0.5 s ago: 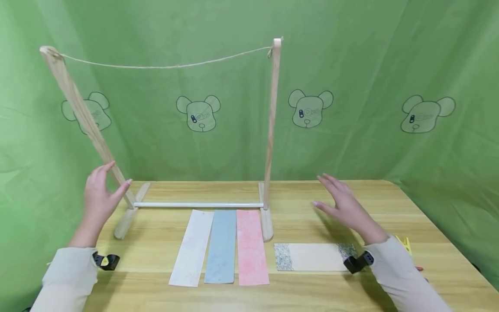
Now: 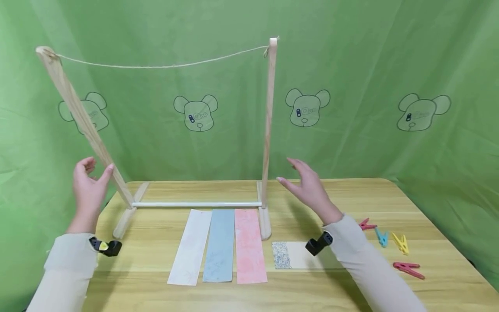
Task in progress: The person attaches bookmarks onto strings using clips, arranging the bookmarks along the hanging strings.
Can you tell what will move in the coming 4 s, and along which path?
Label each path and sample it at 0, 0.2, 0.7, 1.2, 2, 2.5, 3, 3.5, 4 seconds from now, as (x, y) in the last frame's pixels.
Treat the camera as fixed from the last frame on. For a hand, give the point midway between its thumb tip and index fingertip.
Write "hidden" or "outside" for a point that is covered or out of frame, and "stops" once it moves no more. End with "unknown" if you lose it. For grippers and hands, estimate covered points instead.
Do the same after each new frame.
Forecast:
wooden rack with string: (197, 205) (197, 205) (197, 204) (198, 204) (206, 201) (216, 199) (224, 200) (236, 200) (243, 200)
left hand: (116, 161) (114, 158) (121, 158) (125, 164) (137, 164) (150, 163) (159, 162) (172, 162) (180, 162)
right hand: (295, 169) (289, 165) (276, 159) (275, 160) (285, 158) (297, 157) (308, 157) (322, 157) (330, 157)

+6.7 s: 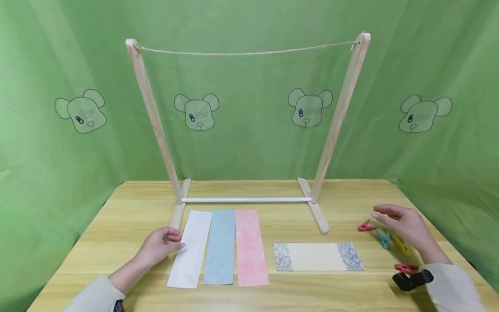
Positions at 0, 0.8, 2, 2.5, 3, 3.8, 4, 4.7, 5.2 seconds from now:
white bookmark: (190, 249) (190, 249) (191, 249) (190, 250) (188, 248) (181, 236) (181, 228) (195, 191) (200, 168)
yellow clip: (402, 245) (402, 245) (399, 236) (398, 233) (397, 229) (363, 201) (350, 197) (299, 169) (270, 142)
left hand: (196, 239) (198, 239) (202, 243) (203, 243) (199, 238) (188, 225) (187, 220) (195, 190) (199, 171)

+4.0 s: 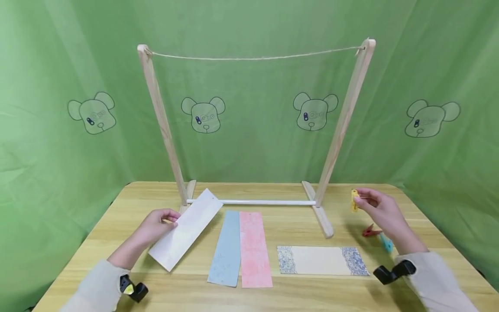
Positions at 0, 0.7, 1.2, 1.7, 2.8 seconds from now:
white bookmark: (186, 229) (200, 192) (206, 170) (209, 155) (207, 133)
yellow clip: (355, 200) (303, 172) (275, 145) (250, 110) (221, 55)
left hand: (192, 221) (200, 191) (205, 173) (208, 160) (206, 140)
right hand: (365, 193) (315, 165) (288, 138) (261, 104) (234, 46)

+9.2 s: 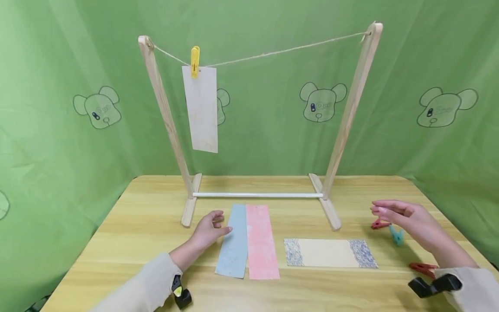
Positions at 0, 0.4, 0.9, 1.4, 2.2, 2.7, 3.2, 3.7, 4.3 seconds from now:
blue bookmark: (234, 242) (234, 242) (234, 242) (233, 241) (229, 237) (229, 235) (225, 233) (220, 229) (230, 218)
large red clip: (423, 270) (423, 270) (423, 270) (423, 270) (426, 269) (420, 262) (402, 238) (378, 225) (341, 210)
left hand: (240, 219) (242, 221) (244, 223) (244, 224) (242, 223) (240, 225) (234, 223) (229, 216) (236, 207)
right hand: (386, 205) (409, 220) (437, 242) (437, 253) (432, 264) (431, 262) (415, 239) (392, 226) (356, 207)

